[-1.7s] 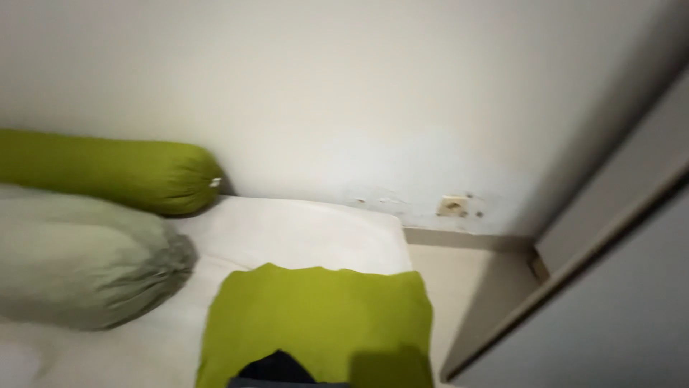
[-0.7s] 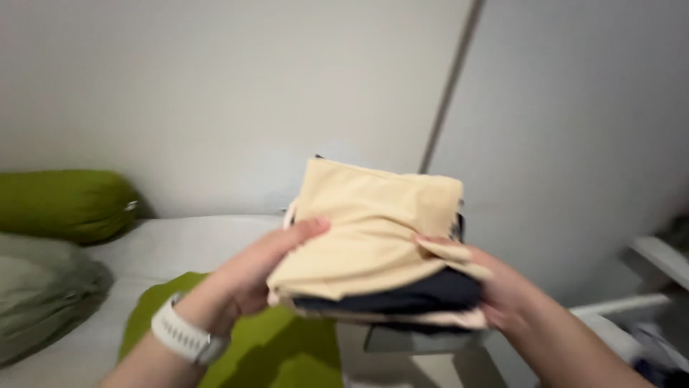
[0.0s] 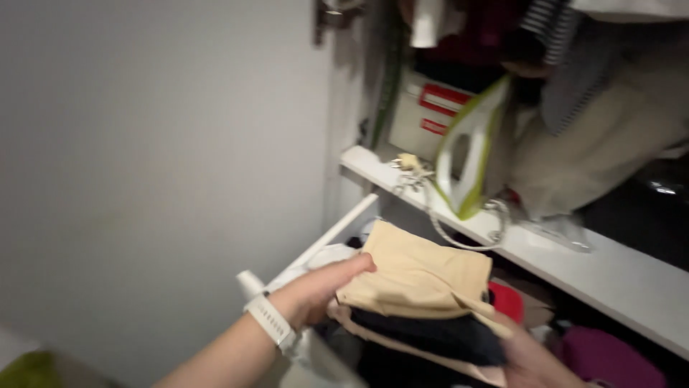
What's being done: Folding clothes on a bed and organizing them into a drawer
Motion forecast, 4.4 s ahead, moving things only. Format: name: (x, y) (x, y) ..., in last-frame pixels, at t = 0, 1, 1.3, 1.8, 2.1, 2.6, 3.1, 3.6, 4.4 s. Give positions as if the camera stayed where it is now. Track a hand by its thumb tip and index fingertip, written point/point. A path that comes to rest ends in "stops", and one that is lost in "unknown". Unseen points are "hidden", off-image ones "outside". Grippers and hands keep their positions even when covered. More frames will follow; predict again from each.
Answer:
stack of folded beige and dark clothes: (420, 296) (430, 246) (427, 232) (445, 232) (451, 237) (446, 238) (443, 242) (445, 237) (446, 249)
light grey and black socks: hidden hidden hidden hidden hidden hidden hidden (432, 269) (438, 306)
left hand: (371, 265)/(385, 275) (406, 210)/(414, 232) (403, 206)/(406, 212) (404, 216)/(408, 209) (408, 246)/(403, 210) (439, 256)/(401, 220) (431, 285)/(416, 263) (435, 254)/(393, 227) (446, 274)/(447, 283)
right hand: (468, 308)/(446, 304) (467, 247)/(447, 259) (468, 233)/(451, 236) (492, 232)/(473, 229) (502, 238)/(483, 231) (496, 245)/(474, 238) (495, 240)/(473, 236) (502, 247)/(480, 239) (488, 246)/(470, 247)

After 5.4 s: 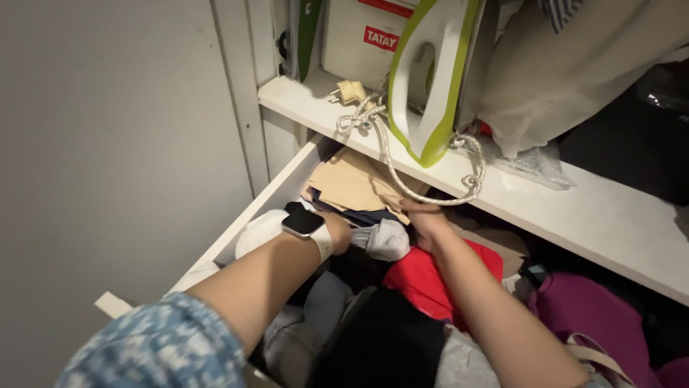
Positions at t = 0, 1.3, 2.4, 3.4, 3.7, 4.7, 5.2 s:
stack of folded beige and dark clothes: (357, 189) (340, 167) (346, 160) (357, 162) (337, 154) stops
light grey and black socks: (379, 241) (372, 232) (385, 245) (384, 245) (370, 233) (374, 168) (369, 206)
white and dark grey socks: (264, 230) (264, 230) (264, 230) (264, 230) (303, 221) (295, 230) (297, 230)
left hand: (352, 236)/(355, 218) (354, 253)/(372, 233) (366, 260)/(384, 240) (361, 251)/(368, 244) (322, 195)/(325, 190) (321, 221)/(314, 209) (319, 226)/(319, 217)
right hand: (401, 200)/(399, 201) (318, 174)/(329, 155) (343, 212)/(345, 155) (358, 212)/(335, 175) (401, 241)/(364, 208) (372, 177)/(375, 135) (367, 243)/(356, 184)

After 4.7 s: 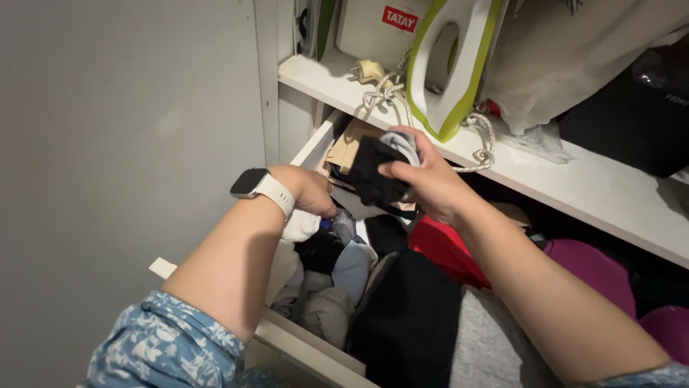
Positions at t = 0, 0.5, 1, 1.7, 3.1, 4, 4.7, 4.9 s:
light grey and black socks: (384, 167) (376, 204) (375, 213) (386, 197) (377, 238) (397, 249) stops
white and dark grey socks: (312, 226) (312, 226) (326, 170) (307, 240) (338, 256) stops
left hand: (329, 218)/(321, 205) (327, 223)/(326, 213) (330, 146)/(325, 146) (321, 226)/(314, 225) (329, 219)/(335, 195) (318, 214)/(336, 183) (400, 253)/(400, 230) (430, 293)/(456, 257)
right hand: (384, 175)/(387, 134) (373, 241)/(364, 181) (384, 225)/(367, 179) (394, 213)/(372, 159) (371, 250)/(368, 234) (322, 215)/(317, 203) outside/(558, 338) outside/(543, 361)

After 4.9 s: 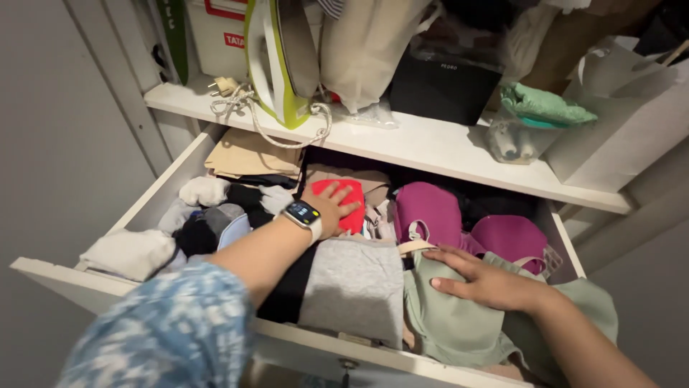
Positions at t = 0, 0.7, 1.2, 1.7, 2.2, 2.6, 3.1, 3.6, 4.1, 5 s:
left hand: (342, 235)/(359, 203) (378, 210)/(362, 209) (366, 187)/(366, 184) (345, 180)/(354, 176) (345, 189)/(367, 191) (363, 212)/(381, 185) (366, 201)/(372, 193) (375, 186)/(378, 181) (377, 189)/(370, 190) (336, 225)/(334, 180)
right hand: (434, 286)/(422, 256) (442, 287)/(430, 259) (443, 291)/(435, 265) (446, 292)/(435, 268) (444, 290)/(433, 264) (441, 294)/(426, 265) (436, 300)/(425, 274) (432, 299)/(420, 272) (438, 295)/(427, 266) (485, 199)/(492, 173)

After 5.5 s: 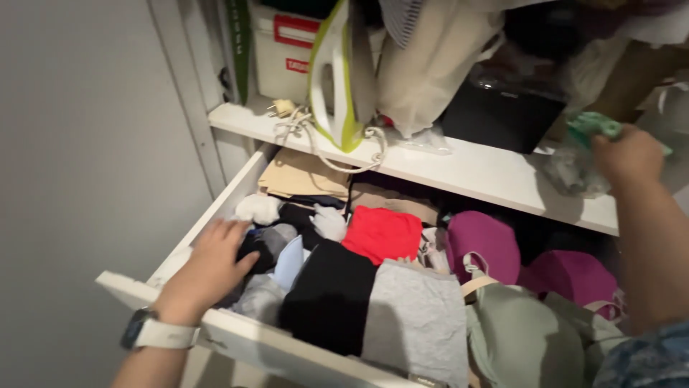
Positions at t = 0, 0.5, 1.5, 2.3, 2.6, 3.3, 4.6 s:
folded light green garment: (595, 127) (626, 91) (362, 240) (367, 235) (363, 228) (379, 233) (400, 237)
left hand: (253, 256)/(247, 220) (253, 262)/(251, 236) (244, 272)/(244, 248) (240, 267)/(239, 243) (242, 256)/(241, 234) (337, 236)/(350, 211) (293, 229)/(303, 207)
right hand: (596, 141)/(620, 133) (681, 110)/(663, 104) (385, 249)/(382, 238) (368, 228)/(368, 200) (359, 252)/(350, 222) (366, 272)/(353, 236) (394, 210)/(378, 204)

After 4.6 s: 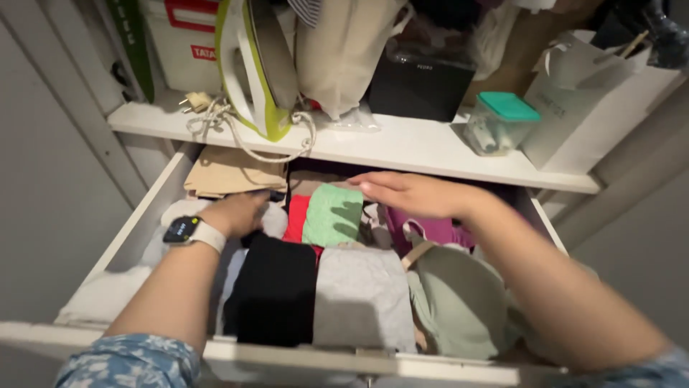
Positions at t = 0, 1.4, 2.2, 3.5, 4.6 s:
left hand: (261, 226)/(269, 202) (317, 267)/(281, 231) (327, 274)/(299, 262) (314, 260)/(314, 220) (334, 284)/(326, 242)
right hand: (363, 191)/(346, 188) (402, 292)/(406, 257) (408, 292)/(409, 255) (377, 264)/(376, 229) (398, 294)/(401, 290)

